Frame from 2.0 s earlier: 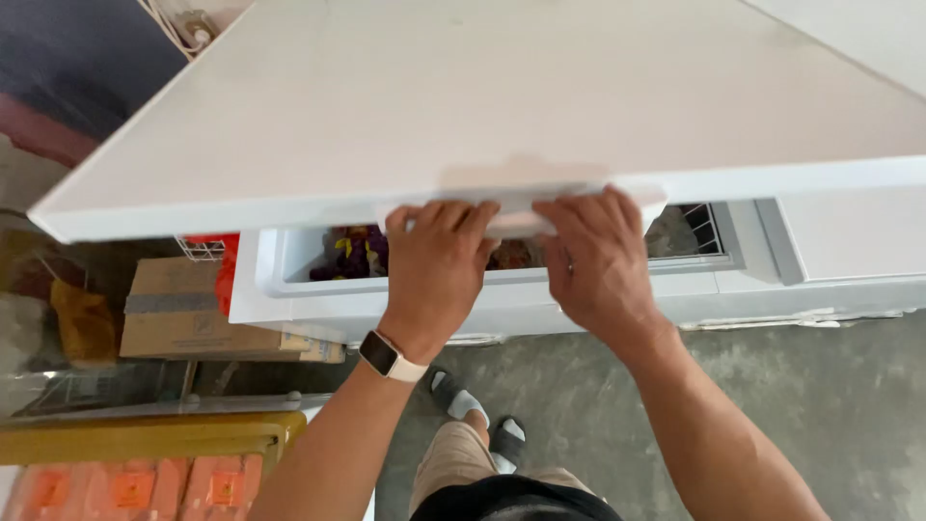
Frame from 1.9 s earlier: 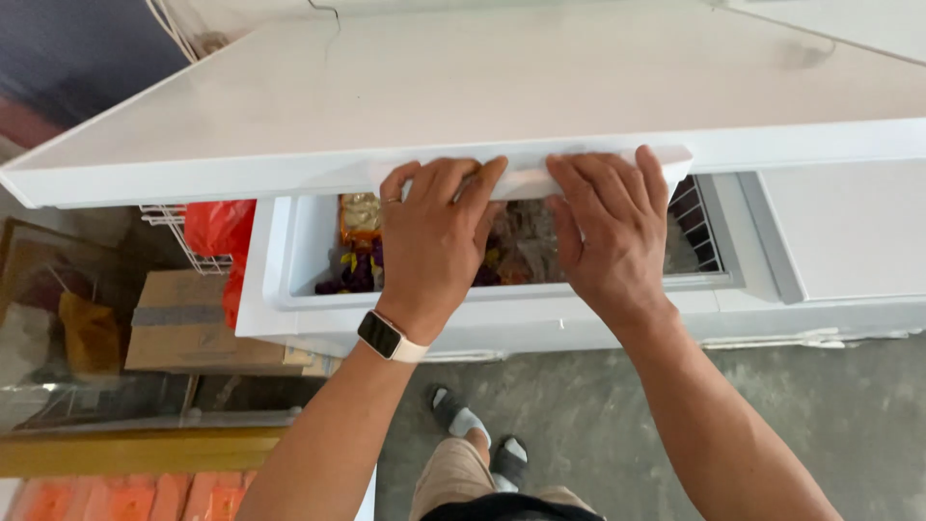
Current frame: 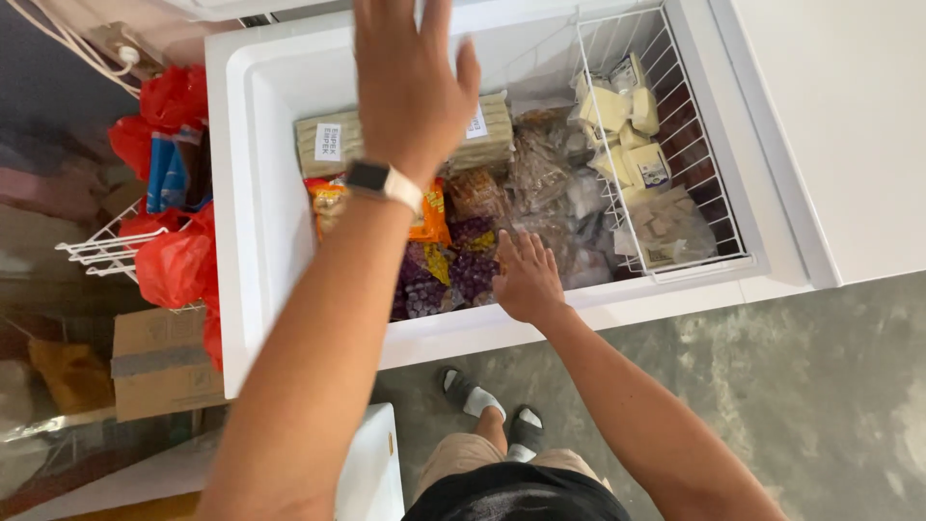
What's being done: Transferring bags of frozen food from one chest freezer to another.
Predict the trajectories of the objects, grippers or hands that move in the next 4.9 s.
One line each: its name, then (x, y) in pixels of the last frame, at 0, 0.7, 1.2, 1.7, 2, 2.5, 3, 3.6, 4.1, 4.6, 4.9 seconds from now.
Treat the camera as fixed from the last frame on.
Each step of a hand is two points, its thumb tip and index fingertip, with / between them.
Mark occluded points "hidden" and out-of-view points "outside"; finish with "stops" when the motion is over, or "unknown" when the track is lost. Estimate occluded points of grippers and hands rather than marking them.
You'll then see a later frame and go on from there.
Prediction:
purple and yellow meatball bag: (475, 268) (475, 268) (475, 268) (444, 266) (481, 260) (484, 254) (483, 241) (476, 242) (398, 273) (292, 418) outside
right hand: (498, 278)/(505, 230) (483, 300)/(486, 265) (459, 283)/(457, 255) (446, 257)/(447, 264) (479, 240)/(471, 241) (494, 243)/(488, 239) (500, 207)/(513, 217) (479, 206)/(493, 216) (408, 233)/(421, 252) (304, 355)/(308, 361) outside

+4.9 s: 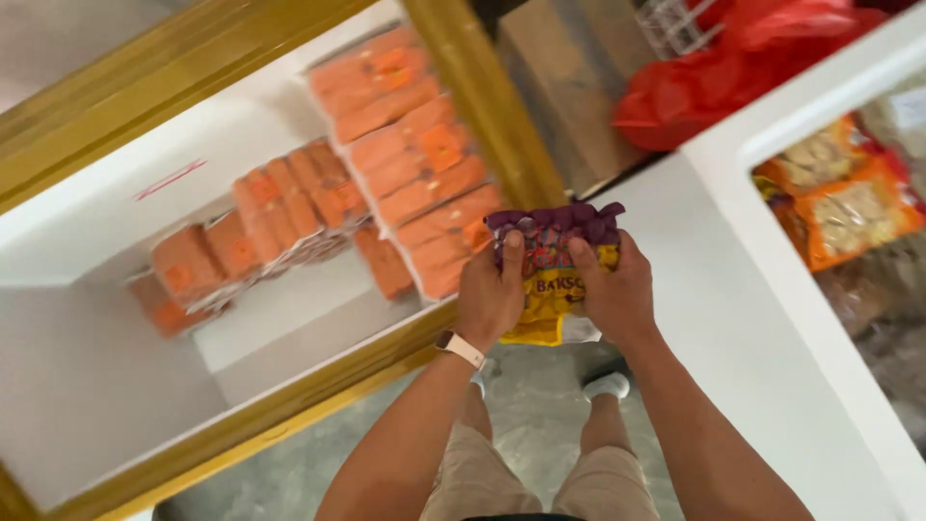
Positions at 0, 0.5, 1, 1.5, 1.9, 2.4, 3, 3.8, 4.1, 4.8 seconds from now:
purple and yellow meatball bag: (554, 272) (360, 311) (319, 300) (327, 313) (333, 314) (350, 290) (366, 277) (357, 285) stops
left hand: (522, 238)/(521, 253) (336, 297)/(339, 284) (307, 307)/(305, 294) (324, 318)/(319, 313) (329, 309)/(322, 315) (343, 289)/(343, 291) (356, 271)/(356, 280) (377, 313)/(379, 311) (353, 260)/(345, 251) (680, 278)/(662, 289)
right hand: (571, 247)/(577, 241) (384, 276)/(389, 266) (341, 298)/(346, 271) (358, 307)/(357, 293) (364, 302)/(357, 279) (357, 296)/(338, 274) (369, 301)/(352, 279) (352, 291)/(345, 268) (356, 273)/(352, 244) (686, 291)/(686, 262)

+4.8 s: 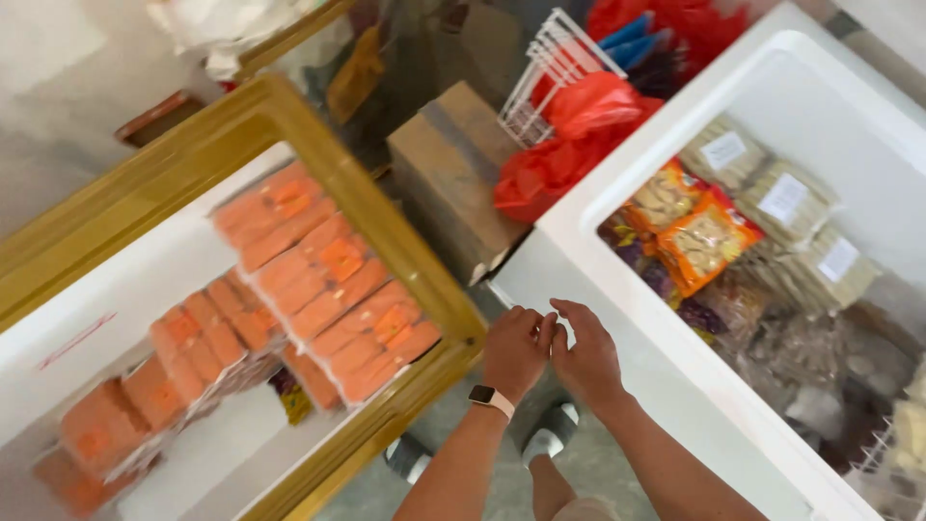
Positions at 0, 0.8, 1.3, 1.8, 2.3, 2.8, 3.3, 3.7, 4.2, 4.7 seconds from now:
purple and yellow meatball bag: hidden (600, 245) (702, 262) (691, 222) (688, 258) (555, 267) (302, 313) (238, 391) (249, 392) (278, 397)
left hand: (551, 316)/(541, 329) (616, 245)/(602, 240) (684, 248)/(671, 241) (691, 240)/(664, 217) (679, 228)/(645, 221) (519, 238)/(516, 250) (239, 339)/(268, 330) (199, 376)/(214, 372) (218, 393)/(239, 391) (276, 410)/(278, 400)
right hand: (558, 327)/(552, 302) (666, 291)/(672, 279) (719, 268)/(706, 275) (715, 232)/(713, 224) (715, 237)/(703, 226) (565, 251)/(555, 250) (316, 322)/(319, 300) (234, 375)/(237, 356) (244, 358)/(255, 352) (294, 402)/(291, 367)

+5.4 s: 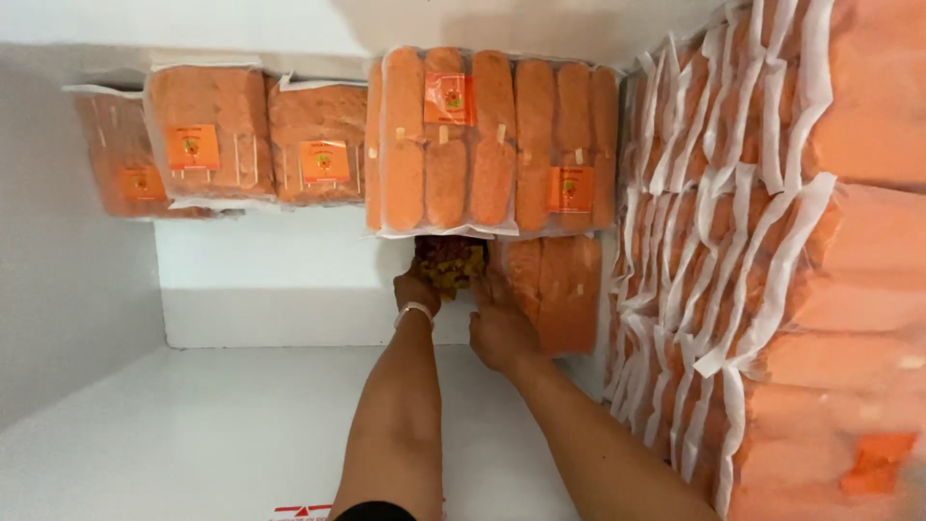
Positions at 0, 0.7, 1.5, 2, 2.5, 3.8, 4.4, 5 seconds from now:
purple and yellow meatball bag: hidden hidden outside outside outside outside outside (476, 339)
left hand: (431, 278)/(423, 256) (508, 308)/(488, 296) outside outside outside outside outside (448, 392)/(455, 328)
right hand: (474, 314)/(478, 274) (562, 341)/(575, 285) outside outside outside outside outside (539, 351)/(537, 320)

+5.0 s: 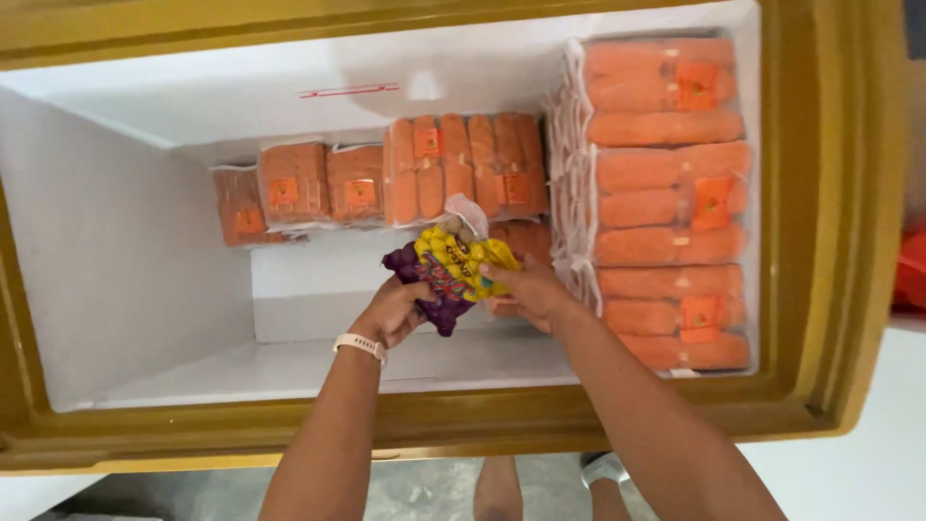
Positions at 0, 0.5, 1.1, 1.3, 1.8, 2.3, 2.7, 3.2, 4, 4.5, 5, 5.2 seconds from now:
purple and yellow meatball bag: (451, 269) (437, 283) (444, 307) (452, 311) (439, 310) (453, 307) (451, 301) (447, 299) (504, 318) hidden hidden hidden
left hand: (432, 293)/(439, 264) (418, 287)/(419, 276) (436, 306)/(434, 315) (444, 320)/(442, 320) (426, 318)/(426, 320) (449, 316)/(439, 306) (455, 315)/(426, 315) (447, 303)/(421, 308) (671, 269)/(659, 262) outside outside outside
right hand: (485, 267)/(489, 257) (459, 294)/(463, 296) (472, 284)/(470, 279) (473, 278)/(472, 272) (467, 287)/(456, 273) (472, 295)/(464, 279) (470, 292)/(463, 278) (467, 279)/(463, 263) (677, 261)/(667, 244) outside (912, 478)/(911, 478) (893, 462)/(864, 457)

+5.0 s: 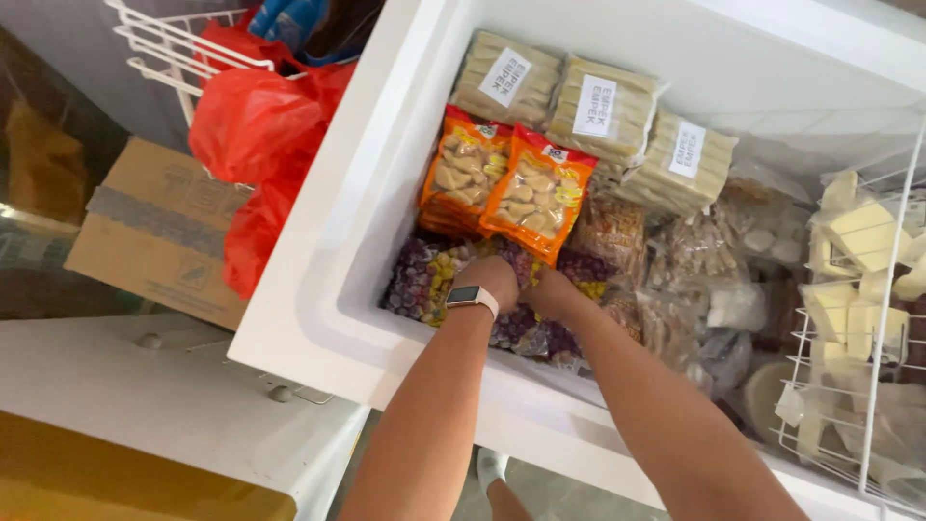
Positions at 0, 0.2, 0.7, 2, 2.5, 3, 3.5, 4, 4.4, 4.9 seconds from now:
purple and yellow meatball bag: (521, 269) (524, 271) (519, 278) (553, 232) (539, 245) (566, 251) (560, 247) (535, 216) (322, 310) outside
left hand: (502, 286)/(498, 283) (529, 286)/(521, 284) (500, 271)/(479, 267) (557, 216)/(538, 213) (493, 197)/(496, 222) (593, 255)/(588, 193) (554, 215)/(525, 172) (508, 200)/(494, 219) (217, 318)/(260, 300) outside
right hand: (517, 294)/(530, 282) (520, 281)/(519, 290) (528, 269)/(520, 265) (589, 222)/(585, 248) (577, 234)/(588, 219) (550, 258)/(539, 258) (557, 258)/(550, 250) (547, 219)/(584, 176) (363, 292)/(381, 294) outside

